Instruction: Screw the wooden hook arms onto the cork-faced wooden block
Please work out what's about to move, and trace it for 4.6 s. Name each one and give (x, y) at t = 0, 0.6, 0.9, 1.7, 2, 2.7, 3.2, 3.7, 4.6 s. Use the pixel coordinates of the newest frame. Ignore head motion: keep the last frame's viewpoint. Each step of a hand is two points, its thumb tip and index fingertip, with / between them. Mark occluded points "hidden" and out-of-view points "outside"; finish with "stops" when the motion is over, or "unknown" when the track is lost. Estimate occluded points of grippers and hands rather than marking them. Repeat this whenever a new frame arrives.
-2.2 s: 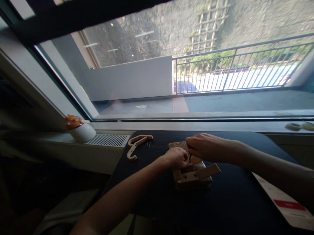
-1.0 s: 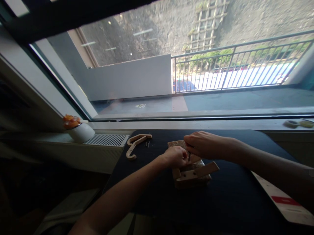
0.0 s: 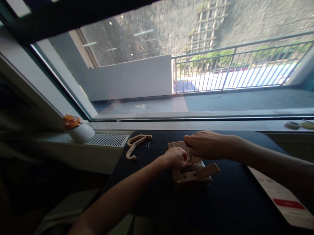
small black-handled screwdriver: (189, 149) (189, 149) (189, 150) (188, 153) (187, 155) (186, 155) (185, 156) (189, 152) (183, 149)
left hand: (188, 164)/(186, 164) (188, 165)/(186, 164) (187, 164)/(186, 164) (189, 164)/(186, 164) (188, 163)/(185, 164) (189, 161)/(185, 163) (190, 162)/(185, 163) (187, 164)/(186, 162) (181, 154)/(180, 156)
right hand: (189, 149)/(191, 149) (188, 147)/(192, 148) (188, 148)/(192, 149) (191, 154)/(195, 157) (191, 153)/(195, 158) (189, 154)/(195, 160) (188, 154)/(193, 159) (190, 151)/(188, 149) (186, 149)/(184, 151)

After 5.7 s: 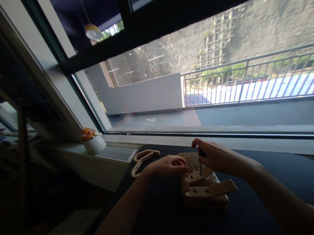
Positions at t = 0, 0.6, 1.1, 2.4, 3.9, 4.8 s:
left hand: (189, 170)/(188, 164) (191, 171)/(188, 166) (193, 170)/(186, 173) (192, 171)/(189, 173) (191, 170)/(188, 171) (185, 182)/(187, 174)
right hand: (201, 155)/(193, 149) (202, 157)/(199, 154) (196, 154)/(190, 147) (199, 150)/(190, 145) stops

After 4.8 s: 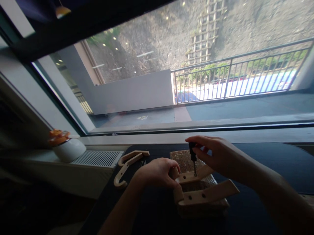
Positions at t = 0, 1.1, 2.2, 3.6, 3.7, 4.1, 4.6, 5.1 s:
right hand: (195, 148)/(185, 142) (195, 146)/(187, 140) (193, 149)/(185, 143) (193, 149)/(188, 143) (193, 149)/(186, 143) (194, 151)/(183, 140) (194, 152)/(185, 143) (193, 155)/(188, 150)

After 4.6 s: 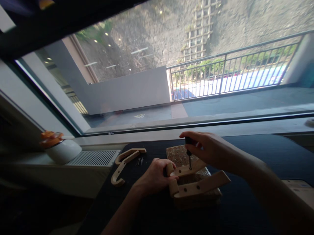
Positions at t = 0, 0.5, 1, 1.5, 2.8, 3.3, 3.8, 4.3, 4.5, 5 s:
right hand: (188, 146)/(179, 138) (187, 149)/(182, 145) (186, 150)/(181, 142) (187, 148)/(185, 144) (189, 146)/(179, 141) (188, 147)/(189, 144) (189, 145)/(179, 140) (189, 145)/(181, 142) (189, 144)/(180, 140) (188, 143)/(183, 139)

